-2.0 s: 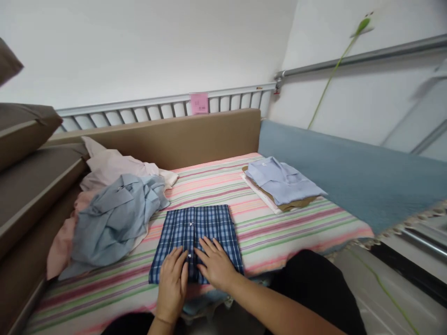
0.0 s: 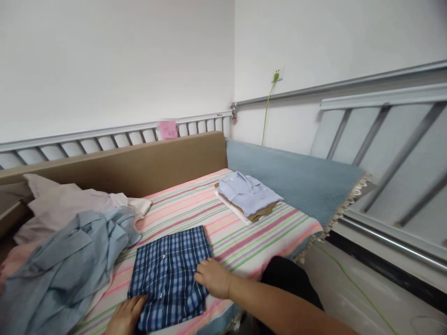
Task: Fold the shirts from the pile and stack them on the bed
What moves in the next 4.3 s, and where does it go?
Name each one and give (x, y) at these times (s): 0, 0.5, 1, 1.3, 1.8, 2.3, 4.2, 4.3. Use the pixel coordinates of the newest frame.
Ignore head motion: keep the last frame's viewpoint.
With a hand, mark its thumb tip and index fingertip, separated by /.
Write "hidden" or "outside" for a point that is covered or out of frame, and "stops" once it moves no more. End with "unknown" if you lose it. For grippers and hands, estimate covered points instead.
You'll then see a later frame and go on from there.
blue plaid shirt: (170, 274) (173, 299) (196, 283) (200, 282) (201, 284) (197, 287) (229, 213) (236, 199)
right hand: (202, 282)/(199, 280) (211, 239)/(200, 236) (211, 238)/(205, 235) (221, 225)/(218, 222) (215, 237)/(213, 238) (215, 237)/(214, 238) (254, 203)/(247, 194) (265, 189)/(259, 181)

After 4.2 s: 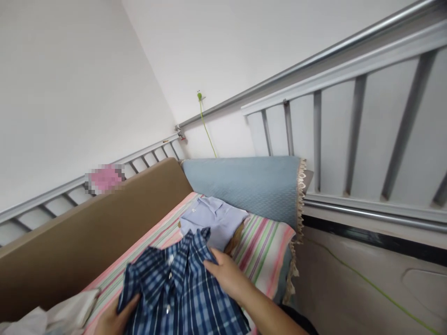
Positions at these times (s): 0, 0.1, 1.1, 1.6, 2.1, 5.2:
blue plaid shirt: (180, 290) (184, 263) (212, 229) (213, 231) (214, 233) (216, 222)
left hand: (140, 297)/(141, 290) (154, 247)/(153, 246) (211, 206)/(206, 198) unknown
right hand: (204, 262)/(195, 249) (211, 234)/(206, 222) (219, 227)/(218, 225) (224, 211)/(222, 208) (232, 214)/(238, 216) outside

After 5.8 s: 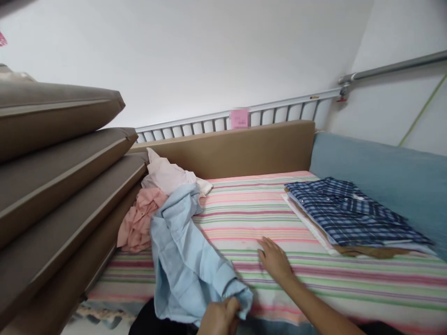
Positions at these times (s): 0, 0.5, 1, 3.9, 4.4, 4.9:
light blue shirt: (190, 265) (181, 275) (207, 271) (228, 213) (235, 234) (230, 255)
left hand: (230, 322)/(240, 313) outside outside/(225, 334) unknown
right hand: (259, 249)/(256, 241) (190, 277)/(191, 263) (281, 254)/(277, 253) (322, 226)/(319, 230) (334, 279)/(331, 279) (331, 308)/(325, 308)

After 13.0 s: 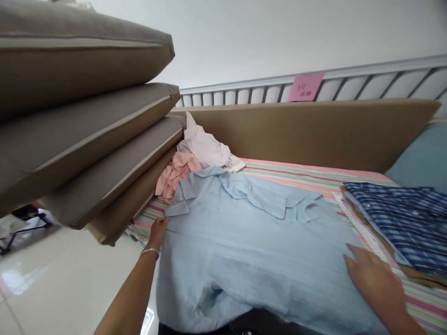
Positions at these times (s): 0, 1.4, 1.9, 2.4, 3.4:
light blue shirt: (258, 251) (233, 230) (243, 227) (243, 227) (244, 220)
right hand: (343, 254)/(342, 244) (330, 274)/(332, 257) (303, 261)/(304, 244) (340, 243)/(342, 234) (338, 230)/(338, 230)

